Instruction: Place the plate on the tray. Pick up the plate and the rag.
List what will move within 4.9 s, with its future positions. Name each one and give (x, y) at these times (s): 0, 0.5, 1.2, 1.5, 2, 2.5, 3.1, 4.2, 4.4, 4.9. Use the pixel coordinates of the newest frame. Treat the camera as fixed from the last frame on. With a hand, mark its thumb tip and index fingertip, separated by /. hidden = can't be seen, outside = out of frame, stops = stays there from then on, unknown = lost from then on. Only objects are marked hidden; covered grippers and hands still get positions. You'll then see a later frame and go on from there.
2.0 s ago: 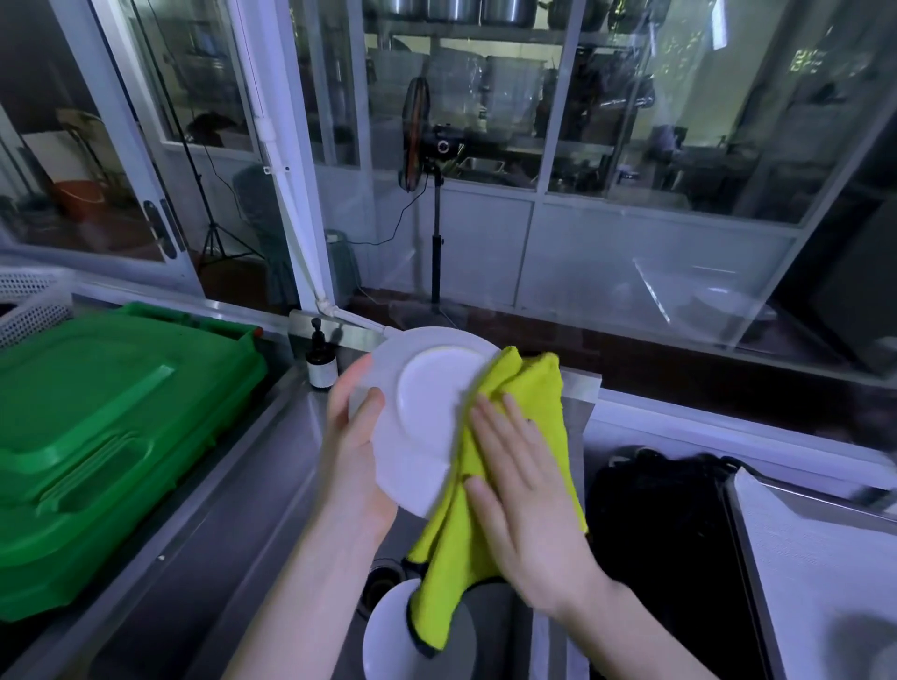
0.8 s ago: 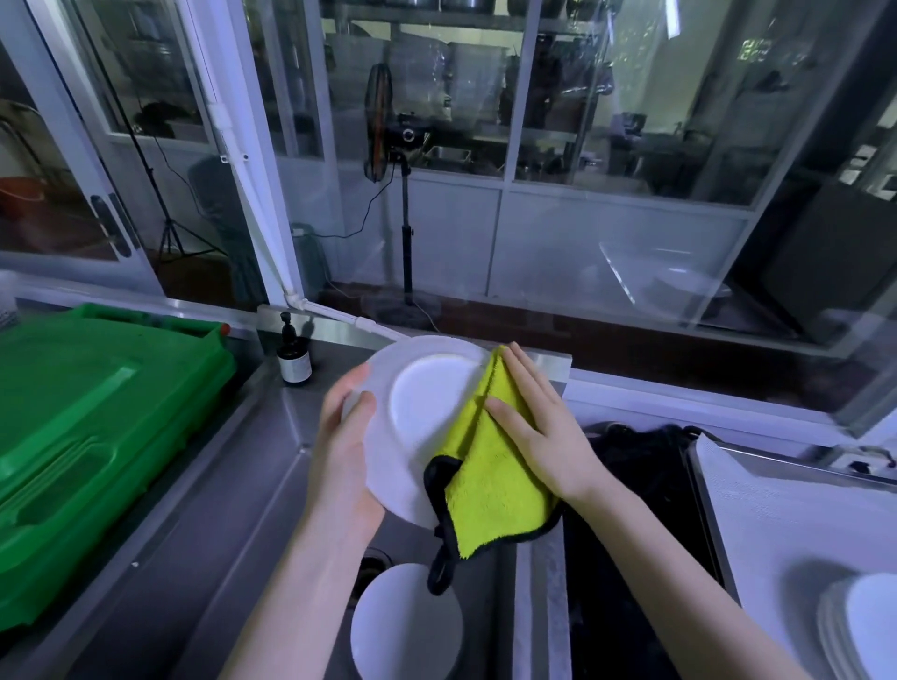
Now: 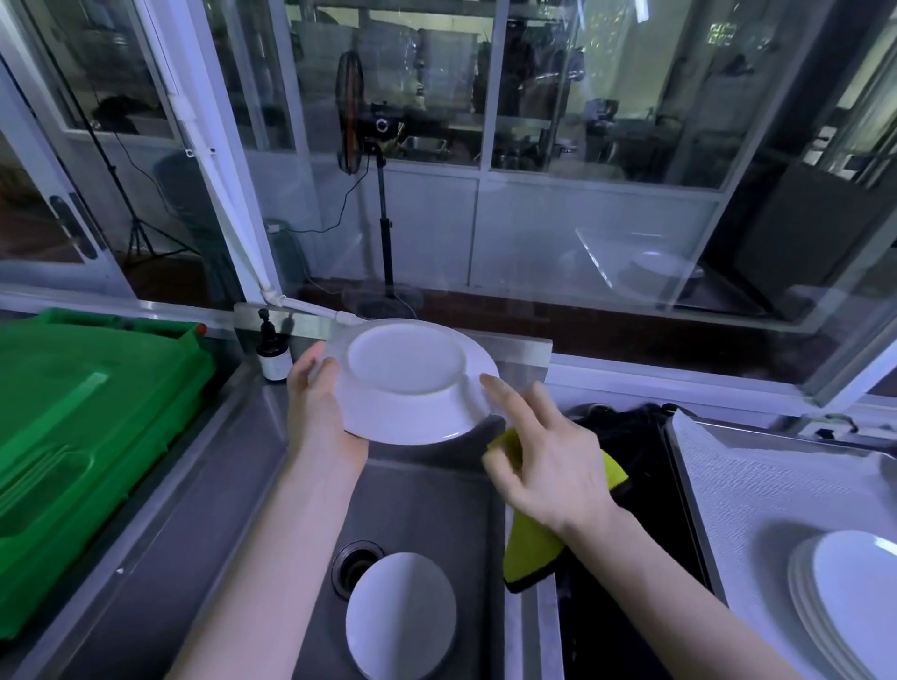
white round plate: (411, 380) (426, 357) (541, 408) (699, 459) outside outside outside (885, 610) stops
yellow and black rag: (544, 512) (515, 459) (639, 590) (744, 660) outside outside outside (651, 562) (547, 564) (438, 573)
left hand: (336, 363)/(328, 339) (345, 330)/(367, 340) (458, 371)/(464, 358) (601, 419)/(610, 411) (811, 519)/(834, 514) (856, 589)/(871, 574) (823, 590)/(821, 584) (638, 635)/(638, 559) (501, 558)/(524, 536) (432, 544)/(422, 524)
right hand: (499, 442)/(487, 384) (506, 367)/(496, 355) (610, 482)/(652, 397) (768, 540)/(861, 493) outside outside outside (669, 479)/(668, 488) (544, 489)/(544, 487) (456, 577)/(461, 583)

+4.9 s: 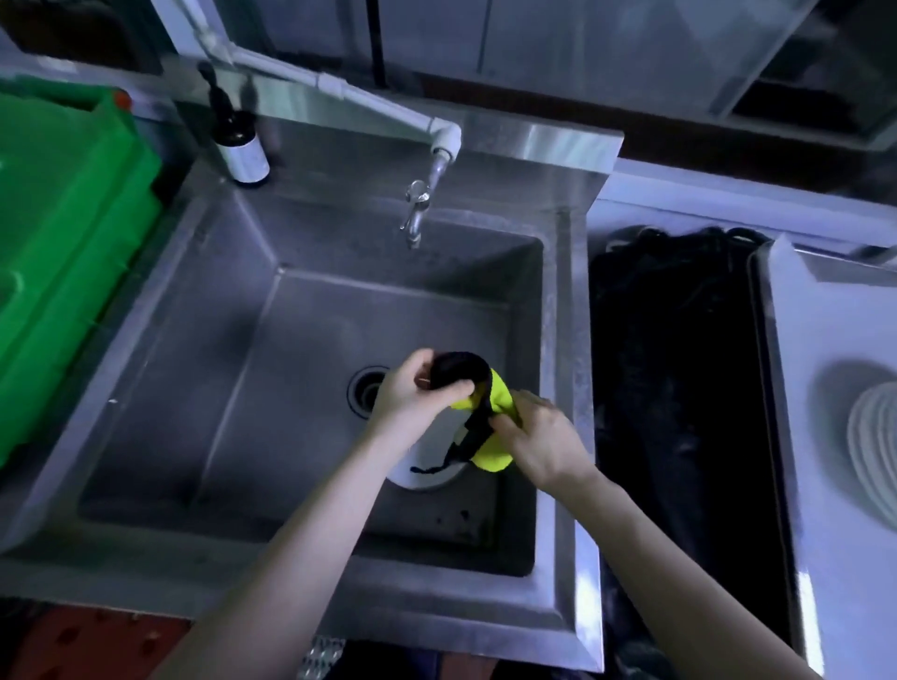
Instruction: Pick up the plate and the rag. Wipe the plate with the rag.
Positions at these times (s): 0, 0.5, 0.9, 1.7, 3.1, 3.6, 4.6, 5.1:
white round plate: (426, 449) (418, 428) (419, 433) (422, 422) (485, 312) (587, 283) (523, 117) (593, 166)
yellow and black rag: (476, 414) (461, 461) (454, 459) (459, 446) (501, 283) (565, 351) (589, 238) (554, 248)
left hand: (471, 386)/(458, 364) (392, 428)/(382, 405) (385, 435)/(378, 408) (377, 418)/(385, 386) (391, 272)/(391, 218) (432, 217)/(448, 137) (347, 75)/outside (400, 105)/outside
right hand: (496, 418)/(500, 422) (450, 423)/(458, 424) (453, 428)/(456, 425) (463, 420)/(465, 420) (505, 337)/(497, 309) (533, 213)/(508, 151) (578, 117)/(621, 3) (505, 85)/outside

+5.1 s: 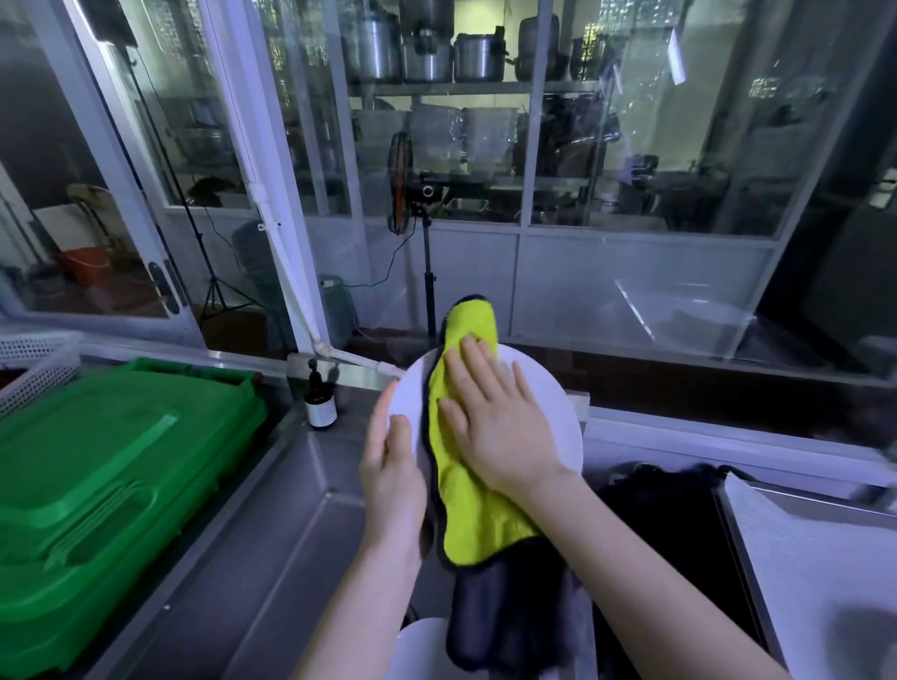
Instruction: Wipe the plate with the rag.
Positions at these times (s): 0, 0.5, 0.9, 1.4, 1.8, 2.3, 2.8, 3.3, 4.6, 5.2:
white round plate: (485, 442) (471, 424) (461, 447) (427, 417) (461, 485) (445, 439) (448, 454) (436, 516) (447, 429) (451, 437)
yellow and black rag: (486, 484) (445, 477) (513, 479) (461, 531) (530, 469) (492, 522) (529, 498) (537, 514) (476, 545) (514, 492)
left hand: (394, 412)/(395, 378) (388, 403)/(391, 365) (377, 405)/(388, 367) (342, 403)/(343, 366) (407, 411)/(425, 373) (360, 408)/(372, 371) (368, 402)/(381, 366) (442, 415)/(466, 390) (388, 399)/(393, 373) (399, 414)/(394, 387)
right hand: (450, 399)/(456, 349) (423, 457)/(419, 409) (466, 365)/(479, 333) (496, 414)/(504, 418) (454, 403)/(461, 369) (508, 417)/(522, 395) (503, 404)/(504, 382) (471, 442)/(485, 445) (509, 432)/(508, 436) (513, 400)/(520, 411)

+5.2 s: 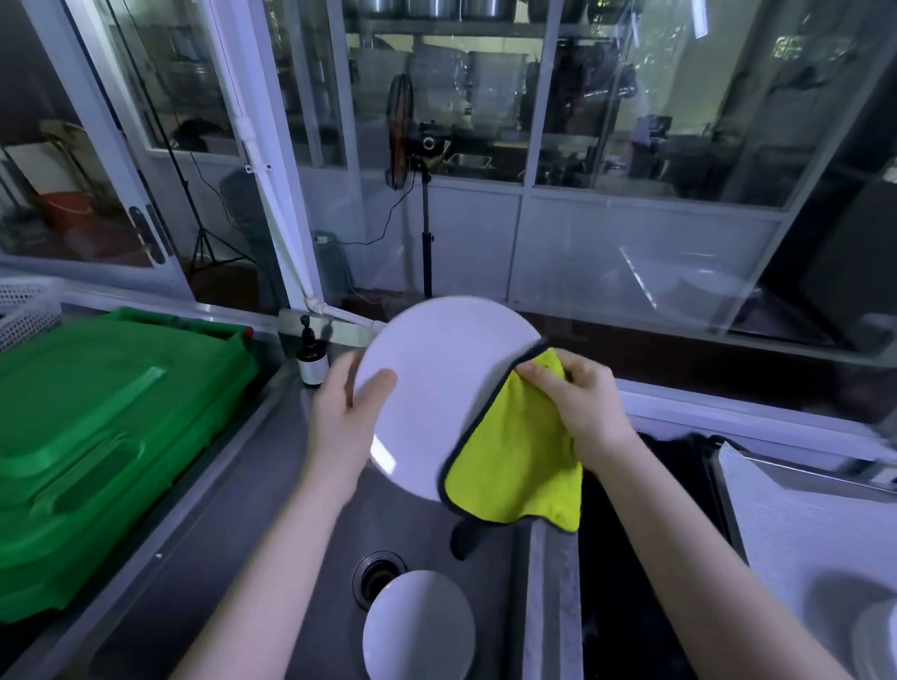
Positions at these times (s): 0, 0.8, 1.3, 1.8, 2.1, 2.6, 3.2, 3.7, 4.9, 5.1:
white round plate: (451, 398) (451, 389) (435, 446) (451, 400) (451, 427) (450, 403) (454, 397) (441, 408) (441, 415) (422, 411)
yellow and black rag: (514, 456) (520, 458) (536, 452) (495, 484) (545, 444) (489, 510) (508, 462) (536, 432) (506, 467) (480, 496)
left hand: (398, 372)/(393, 344) (395, 352)/(395, 325) (445, 380)/(462, 350) (394, 384)/(386, 355) (422, 370)/(433, 337) (393, 361)/(401, 329) (401, 390)/(392, 360) (419, 350)/(406, 348) (374, 370)/(340, 348) (383, 362)/(389, 379)
right hand: (517, 362)/(524, 374) (519, 370)/(524, 374) (479, 386)/(486, 376) (516, 380)/(519, 386) (496, 371)/(507, 368) (515, 402)/(516, 405) (522, 374)/(522, 384) (495, 362)/(503, 360) (498, 392)/(492, 384) (478, 428)/(468, 395)

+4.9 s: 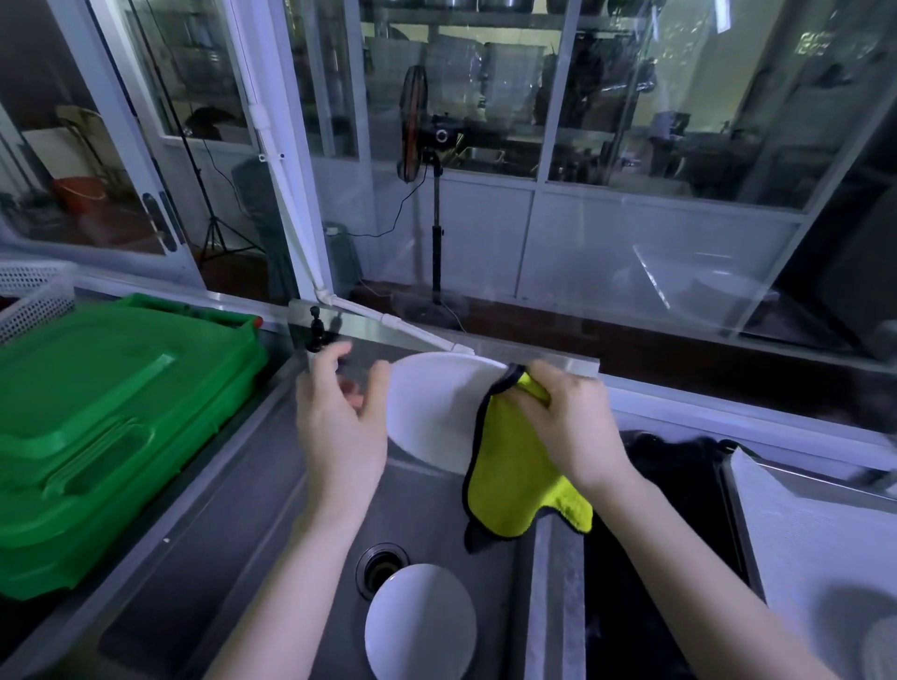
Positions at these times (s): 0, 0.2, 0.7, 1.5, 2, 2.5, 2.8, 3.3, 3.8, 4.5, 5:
white round plate: (451, 412) (432, 407) (455, 402) (454, 397) (466, 410) (468, 406) (448, 404) (430, 399) (429, 373) (448, 397) (427, 403)
yellow and black rag: (516, 467) (489, 495) (437, 517) (454, 491) (444, 486) (465, 471) (467, 472) (484, 509) (416, 524) (500, 453) (480, 507)
left hand: (385, 365)/(351, 341) (394, 357)/(399, 374) (408, 389)/(396, 366) (399, 390)/(392, 367) (419, 399)/(418, 377) (425, 398)/(421, 373) (414, 394)/(417, 366) (374, 374)/(365, 338) (359, 364)/(351, 325) (390, 374)/(387, 332) (377, 377)/(365, 331)
right hand: (510, 391)/(504, 382) (489, 426)/(479, 393) (461, 457)/(452, 415) (452, 390)/(456, 340) (444, 422)/(444, 366) (442, 379)/(425, 329) (468, 362)/(462, 310) (519, 394)/(521, 341) (440, 489)/(427, 423) (411, 449)/(401, 385) (497, 383)/(509, 330)

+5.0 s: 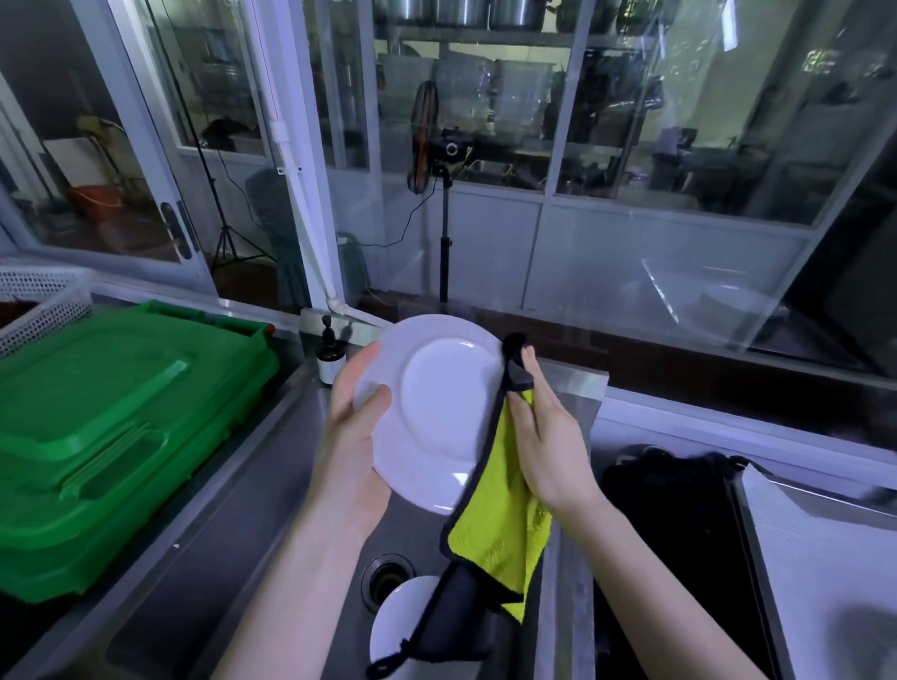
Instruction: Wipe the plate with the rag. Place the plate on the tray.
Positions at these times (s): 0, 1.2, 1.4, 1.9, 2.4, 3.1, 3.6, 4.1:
white round plate: (443, 414) (509, 371) (555, 373) (720, 470) outside outside outside outside
yellow and black rag: (493, 519) (582, 500) (585, 529) outside outside outside outside outside
left hand: (395, 387)/(382, 342) (456, 334)/(452, 333) (485, 313)/(499, 324) (621, 427)/(633, 412) (881, 592)/outside outside outside outside
right hand: (511, 395)/(523, 343) (604, 392)/(591, 381) (641, 393)/(635, 409) (828, 540)/(839, 556) outside outside outside outside

